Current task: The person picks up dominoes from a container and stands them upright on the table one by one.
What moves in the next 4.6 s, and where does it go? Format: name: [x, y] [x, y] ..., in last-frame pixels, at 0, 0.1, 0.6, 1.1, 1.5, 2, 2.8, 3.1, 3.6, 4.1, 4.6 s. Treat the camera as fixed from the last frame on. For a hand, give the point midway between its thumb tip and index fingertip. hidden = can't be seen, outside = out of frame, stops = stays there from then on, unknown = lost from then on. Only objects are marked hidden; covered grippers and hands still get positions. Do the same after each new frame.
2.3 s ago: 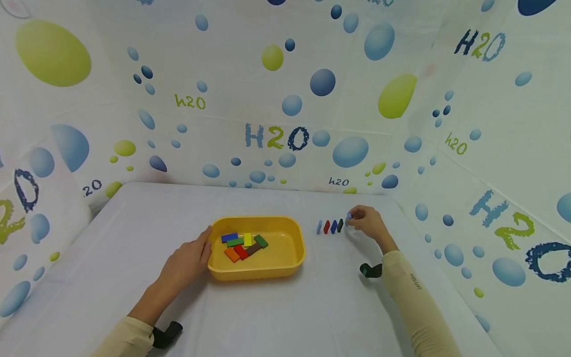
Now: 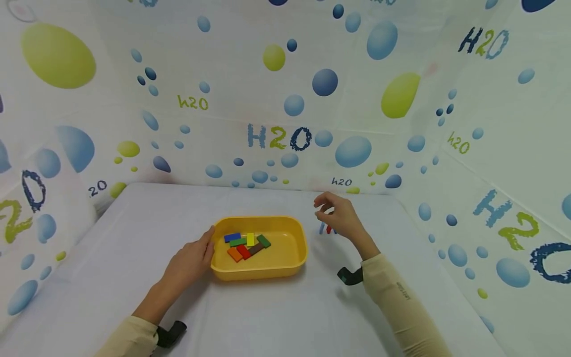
right hand: [307, 209] [303, 210] [282, 221] [267, 230] [258, 235] [255, 240] [252, 242] [254, 244] [255, 242] [255, 242] [258, 233]

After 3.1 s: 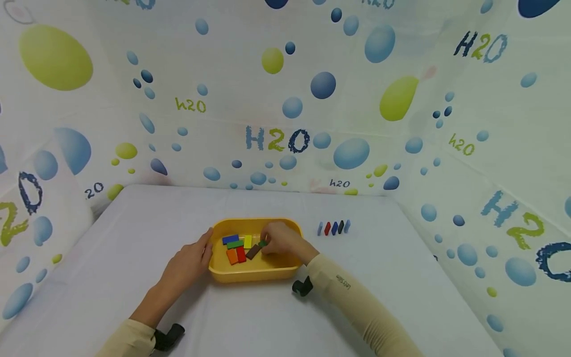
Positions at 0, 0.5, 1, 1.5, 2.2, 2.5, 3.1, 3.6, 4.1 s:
green domino: [262, 244] [263, 243] [265, 241] [268, 233] [282, 225] [288, 223] [304, 222] [312, 227] [317, 234]
right hand: [254, 247] [255, 246] [255, 246] [259, 236] [274, 227] [281, 226] [295, 224] [304, 228] [309, 234]

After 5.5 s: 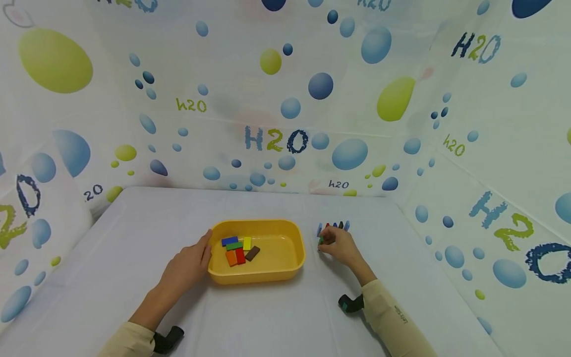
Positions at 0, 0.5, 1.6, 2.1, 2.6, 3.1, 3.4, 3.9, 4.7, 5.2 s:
right hand: [312, 243] [314, 238] [261, 239] [250, 245] [247, 250] [245, 259] [244, 261] [245, 259] stops

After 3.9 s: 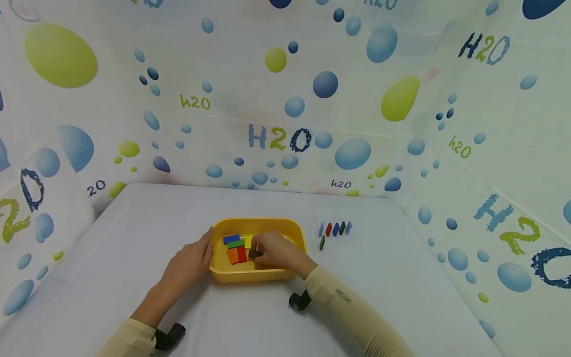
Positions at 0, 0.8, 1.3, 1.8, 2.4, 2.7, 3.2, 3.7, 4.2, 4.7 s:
brown domino: [254, 254] [255, 250] [257, 249] [261, 248] [269, 243] [273, 241] [279, 239] [285, 235] [293, 233] [307, 230]
right hand: [246, 258] [245, 255] [247, 255] [252, 254] [260, 250] [264, 247] [269, 244] [275, 240] [283, 237] [297, 233]

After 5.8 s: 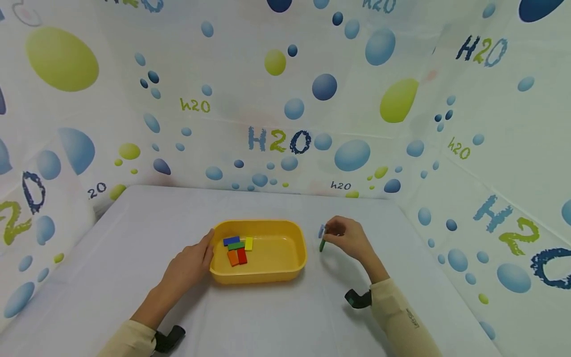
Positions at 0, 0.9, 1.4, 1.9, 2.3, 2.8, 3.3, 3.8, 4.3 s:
brown domino: [327, 231] [331, 237] [331, 240] stops
right hand: [317, 232] [322, 237] [323, 241] [322, 243] [322, 243] [324, 241] [308, 238] [277, 241] [254, 244]

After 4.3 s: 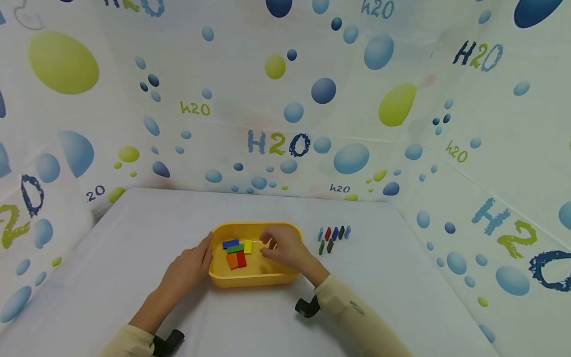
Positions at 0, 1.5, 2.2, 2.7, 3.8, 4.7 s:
red domino: [241, 259] [238, 257] [239, 256] [241, 255] [252, 248] [263, 242]
right hand: [254, 246] [231, 259] [231, 262] [233, 261] [242, 254] [253, 248]

